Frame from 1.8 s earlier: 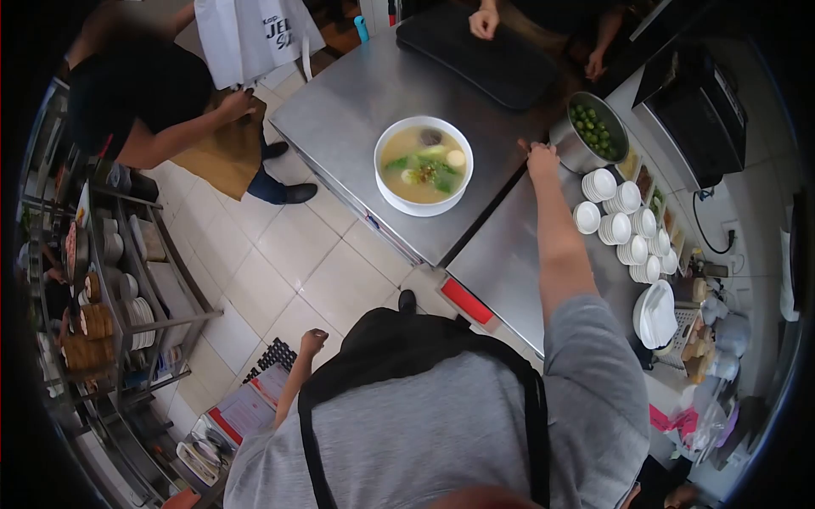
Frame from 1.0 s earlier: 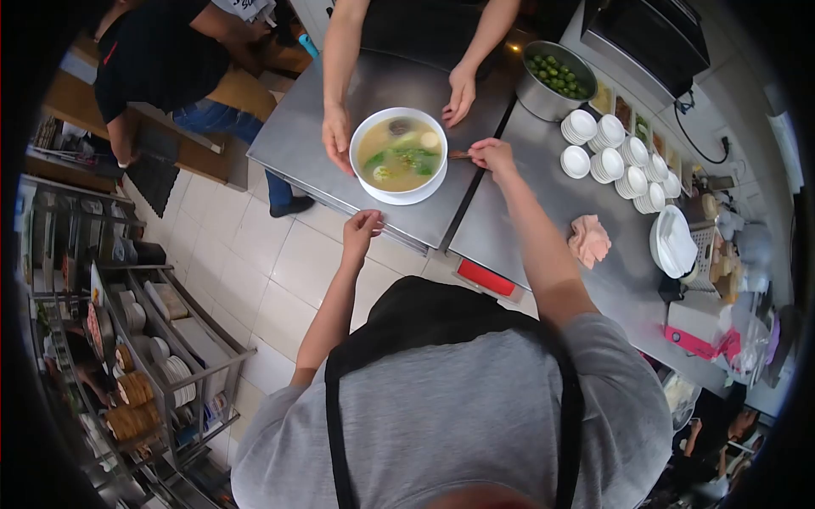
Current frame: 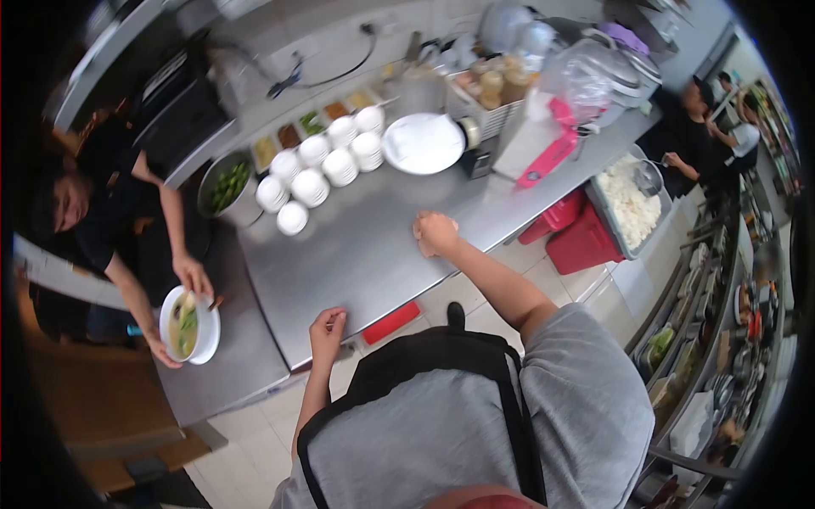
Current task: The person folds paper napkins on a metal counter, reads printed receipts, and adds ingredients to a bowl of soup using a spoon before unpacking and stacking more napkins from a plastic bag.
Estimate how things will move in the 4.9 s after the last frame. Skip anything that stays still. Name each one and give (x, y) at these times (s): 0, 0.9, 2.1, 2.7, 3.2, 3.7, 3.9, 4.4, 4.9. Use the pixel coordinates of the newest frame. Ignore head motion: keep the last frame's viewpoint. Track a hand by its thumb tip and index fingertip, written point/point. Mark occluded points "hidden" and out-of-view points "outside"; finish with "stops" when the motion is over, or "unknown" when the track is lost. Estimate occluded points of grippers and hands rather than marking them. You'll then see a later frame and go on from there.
crumpled peach cloth: (424, 235) (462, 204) stops
clear and pink plastic napkin bag: (550, 127) (565, 134) (543, 141) (546, 138) (550, 134) (548, 137) (546, 136) (548, 135) (586, 117)
left hand: (342, 312)/(342, 307) (603, 63)/(601, 43) (623, 115)/(629, 106) (628, 117)/(636, 106) (626, 117)/(634, 109) (630, 123)/(639, 112) (628, 133)/(632, 125) (625, 133)/(632, 125) (582, 118)/(557, 72)
right hand: (429, 238)/(421, 232) (556, 93)/(550, 87) (551, 137)/(540, 112) (553, 113)/(543, 101) (554, 108)/(552, 102) (551, 149)/(547, 123) (545, 148)/(543, 113) (551, 132)/(546, 112) (611, 50)/(602, 40)

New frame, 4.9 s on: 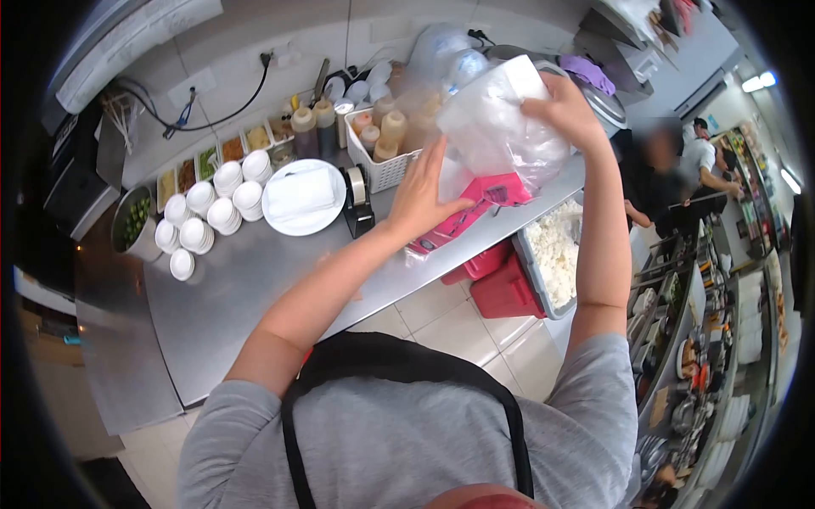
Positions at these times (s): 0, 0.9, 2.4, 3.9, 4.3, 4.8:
clear and pink plastic napkin bag: (478, 191) (472, 159) (432, 59) (385, 66) stops
stack of white paper napkins: (497, 112) (513, 60) (571, 224) (218, 302) (242, 296) (234, 273)
left hand: (468, 195)/(441, 133) (447, 166)/(484, 137) (443, 11)/(446, 2) (205, 311)/(213, 298) (217, 303)/(219, 293) (223, 285)/(213, 278)
right hand: (525, 104)/(520, 87) (553, 50)/(552, 32) (605, 230)/(607, 216) (238, 293)/(245, 248) (258, 293)/(278, 260) (253, 281)/(243, 253)

